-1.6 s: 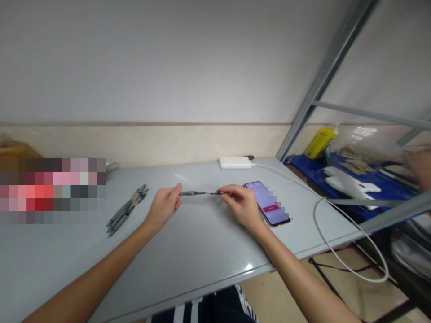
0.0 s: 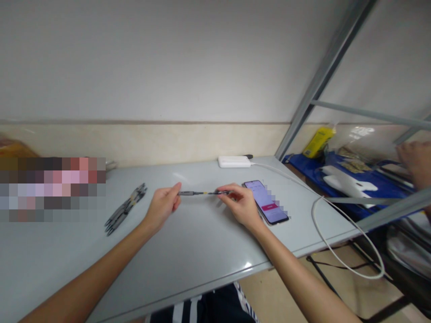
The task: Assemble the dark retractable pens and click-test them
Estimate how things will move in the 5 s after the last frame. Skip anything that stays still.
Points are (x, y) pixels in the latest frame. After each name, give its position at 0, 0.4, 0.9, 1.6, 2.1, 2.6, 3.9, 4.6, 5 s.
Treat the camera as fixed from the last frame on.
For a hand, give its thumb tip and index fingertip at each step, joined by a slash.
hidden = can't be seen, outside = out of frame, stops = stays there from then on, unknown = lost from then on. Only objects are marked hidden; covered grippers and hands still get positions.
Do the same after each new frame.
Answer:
dark grey retractable pen: (203, 193) (205, 192) (205, 190) (207, 196) (208, 195) (209, 197) (212, 197) (226, 187) (225, 186)
left hand: (181, 183)/(175, 205) (185, 186)/(184, 196) (184, 187)/(184, 188) (188, 191)/(186, 191) (189, 192)/(186, 194) (189, 193)/(186, 196) (191, 195)/(191, 199) (205, 214)/(204, 206) (194, 199)/(193, 200)
right hand: (220, 194)/(217, 191) (218, 195)/(216, 199) (218, 197)/(218, 184) (219, 196)/(216, 198) (218, 197)/(217, 196) (217, 203)/(216, 203) (222, 196)/(224, 206) (233, 169)/(227, 171) (228, 155)/(231, 170)

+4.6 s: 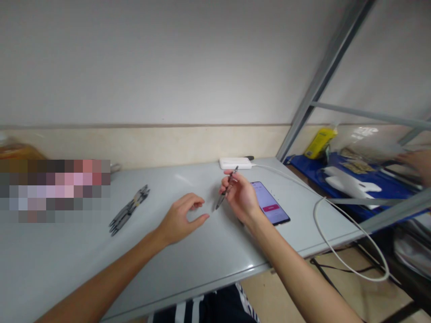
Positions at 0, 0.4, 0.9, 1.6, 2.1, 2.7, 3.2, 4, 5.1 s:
dark grey retractable pen: (226, 188) (222, 188) (219, 184) (222, 187) (223, 184) (223, 185) (216, 195) (225, 205) (227, 206)
left hand: (206, 215)/(205, 207) (195, 201)/(194, 201) (193, 200)/(193, 203) (193, 201)/(194, 205) (192, 201)/(193, 206) (192, 202)/(193, 206) (188, 198)/(190, 200) (182, 197)/(184, 199) (182, 197)/(184, 199)
right hand: (233, 171)/(227, 172) (228, 156)/(232, 171) (226, 151)/(229, 171) (230, 153)/(233, 172) (234, 151)/(235, 170) (235, 151)/(234, 172) (213, 175)/(207, 178) (219, 192)/(219, 189) (223, 197)/(222, 194)

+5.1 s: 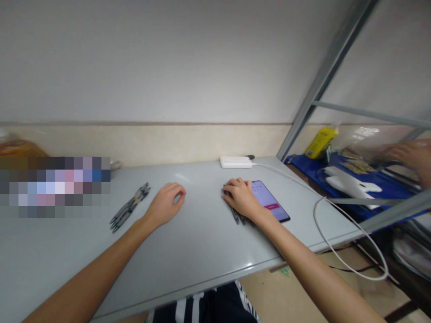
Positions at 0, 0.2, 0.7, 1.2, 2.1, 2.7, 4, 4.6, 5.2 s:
dark grey retractable pen: hidden hidden (132, 213) (132, 214) (170, 212) (198, 211) (210, 192) (211, 205) (210, 210)
left hand: (183, 195)/(185, 197) (180, 192)/(182, 194) (168, 190)/(168, 187) (167, 191)/(167, 189) (176, 195)/(188, 194) (196, 203)/(204, 205) (194, 195)/(187, 195) (197, 202)/(191, 206) (194, 205)/(190, 212)
right hand: (224, 195)/(222, 193) (224, 195)/(222, 192) (225, 198)/(221, 191) (227, 198)/(223, 194) (219, 200)/(215, 193) (202, 212)/(200, 211) (225, 188)/(224, 199) (217, 203)/(216, 214) (219, 204)/(214, 228)

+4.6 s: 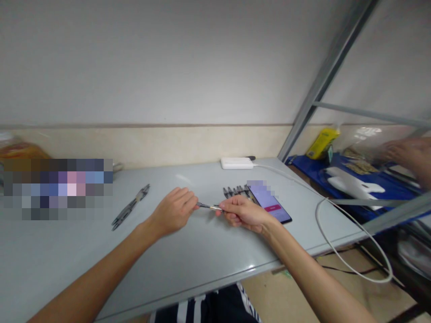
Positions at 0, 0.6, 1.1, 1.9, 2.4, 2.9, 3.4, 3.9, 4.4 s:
dark grey retractable pen: (212, 207) (211, 212) (211, 214) (211, 201) (213, 199) (213, 197) (207, 193) stops
left hand: (198, 204)/(192, 208) (195, 207)/(191, 214) (197, 211)/(192, 218) (192, 196)/(193, 201) (197, 201)/(196, 197) (192, 192)/(186, 205) (184, 185)/(179, 202) stops
right hand: (218, 205)/(217, 216) (220, 206)/(215, 230) (215, 219)/(228, 230) (220, 206)/(220, 211) (221, 206)/(226, 212) (221, 201)/(218, 199) (219, 193)/(217, 189) (220, 193)/(218, 198) (222, 193)/(220, 190)

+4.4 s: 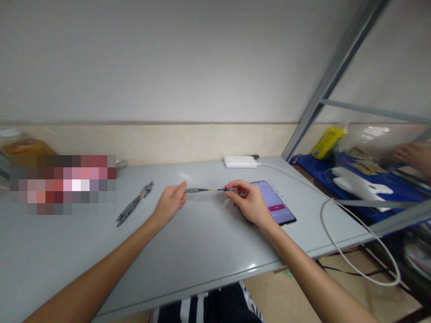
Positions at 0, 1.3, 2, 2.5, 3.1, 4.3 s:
left hand: (186, 183)/(179, 199) (184, 180)/(178, 198) (189, 183)/(181, 200) (191, 185)/(187, 200) (195, 191)/(192, 190) (196, 192)/(193, 193)
right hand: (226, 192)/(224, 188) (236, 188)/(234, 186) (225, 194)/(223, 189) (223, 196)/(222, 196) (226, 197)/(225, 185) (227, 195)/(228, 208)

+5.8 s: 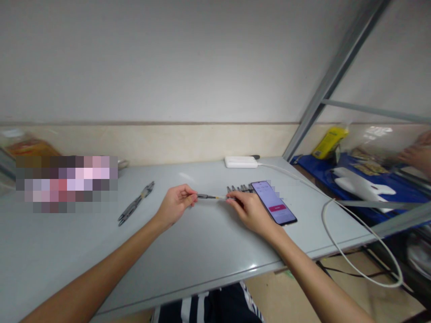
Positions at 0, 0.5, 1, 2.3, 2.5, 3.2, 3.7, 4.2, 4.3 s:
dark grey retractable pen: (216, 197) (218, 200) (217, 202) (237, 192) (238, 191) (238, 187) (238, 191) (238, 187) (237, 191)
left hand: (200, 197)/(196, 197) (206, 200)/(203, 202) (205, 203)/(202, 213) (201, 197)/(201, 195) (196, 194)/(196, 194) (193, 195)/(194, 198) stops
right hand: (227, 199)/(224, 200) (230, 199)/(227, 196) (226, 204)/(223, 200) (240, 165)/(235, 169) (245, 154)/(241, 172) (244, 152)/(246, 172) (242, 157)/(246, 172) stops

